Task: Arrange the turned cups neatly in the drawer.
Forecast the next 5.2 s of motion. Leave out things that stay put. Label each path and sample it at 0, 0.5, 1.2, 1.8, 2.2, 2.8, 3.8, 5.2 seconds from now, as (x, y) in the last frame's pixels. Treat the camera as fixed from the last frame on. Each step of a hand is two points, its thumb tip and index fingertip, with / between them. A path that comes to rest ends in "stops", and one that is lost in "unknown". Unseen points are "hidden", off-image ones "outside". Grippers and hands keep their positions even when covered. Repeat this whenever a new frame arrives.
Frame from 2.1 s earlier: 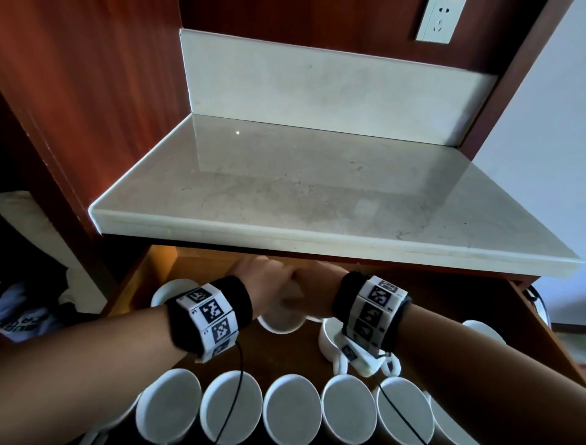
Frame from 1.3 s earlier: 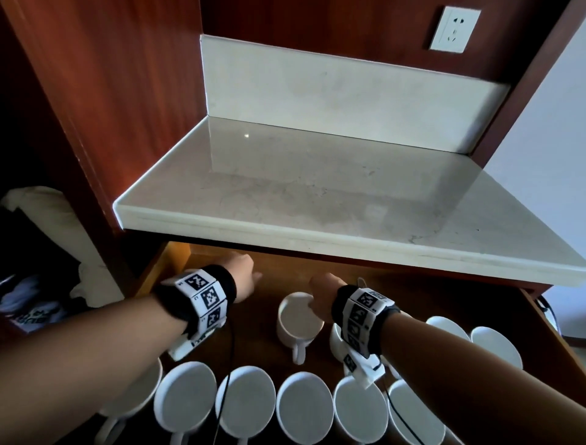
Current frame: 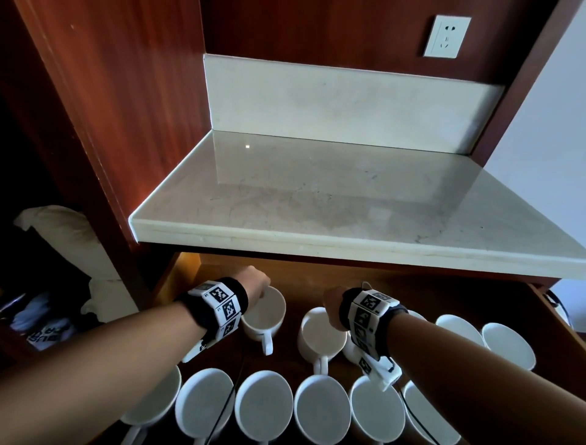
white ceramic mug: (264, 315) (274, 332) (274, 332) (273, 329) stops
left hand: (259, 286)/(260, 287) (276, 303)/(268, 304) (267, 317)/(259, 309) (261, 310)/(256, 312) (295, 295)/(276, 286) (305, 313)/(299, 309) (400, 317)/(383, 311) (419, 360)/(416, 358)
right hand: (338, 312)/(337, 314) (338, 321)/(340, 322) (332, 318)/(330, 315) (331, 314)/(329, 305) (349, 297)/(352, 298) (376, 312)/(373, 309) (455, 323)/(453, 319) (504, 338)/(502, 329)

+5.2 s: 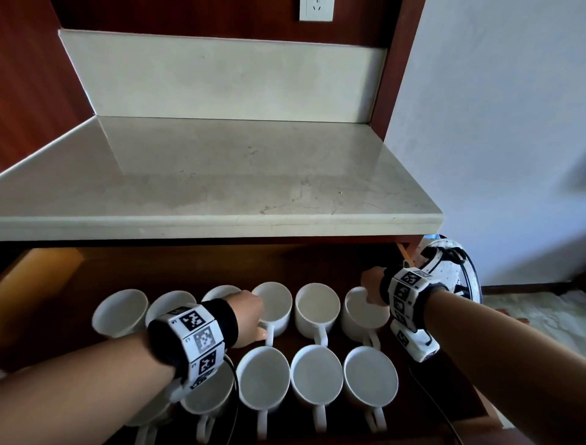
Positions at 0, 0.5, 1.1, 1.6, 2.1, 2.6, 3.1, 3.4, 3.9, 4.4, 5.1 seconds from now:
left hand: (264, 329)/(245, 327) (310, 348)/(298, 347) (311, 351)/(303, 347) (242, 340)/(219, 342) (206, 353)/(203, 350) (191, 342)/(166, 352) (150, 364)/(132, 365) (155, 361)/(149, 354) (105, 355)/(69, 361) (86, 367)/(76, 373) (48, 362)/(16, 368)
right hand: (369, 298)/(374, 289) (376, 364)/(405, 359) (380, 358)/(400, 357) (301, 352)/(317, 336) (274, 352)/(278, 344) (255, 347)/(266, 333) (219, 354)/(226, 342) (229, 358)/(236, 347) (156, 352)/(174, 334) (168, 364)/(180, 353) (98, 359)/(124, 340)

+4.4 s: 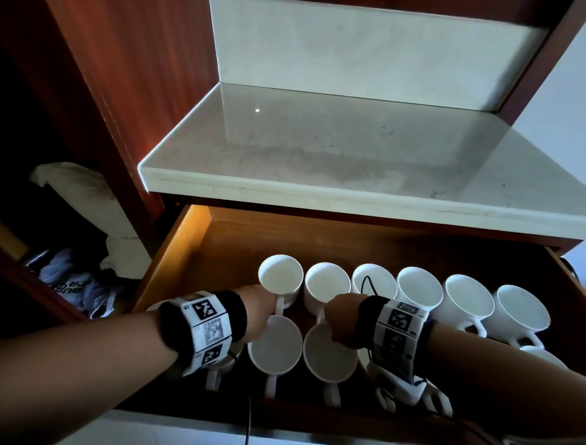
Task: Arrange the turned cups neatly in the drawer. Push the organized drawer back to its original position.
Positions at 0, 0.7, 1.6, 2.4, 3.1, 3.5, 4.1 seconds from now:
wooden drawer: (350, 318) (350, 318) (350, 318) (350, 318) (350, 318) (364, 320) (362, 288)
left hand: (264, 320)/(253, 324) (240, 311)/(221, 312) (233, 317)/(207, 309) (306, 227)/(291, 169) (392, 319)/(346, 279) (352, 433)/(320, 405) (344, 333)/(346, 271)
right hand: (335, 331)/(338, 322) (288, 315)/(300, 301) (284, 318)/(299, 310) (338, 239)/(344, 196) (452, 297)/(456, 245) outside/(428, 411) (389, 356)/(417, 274)

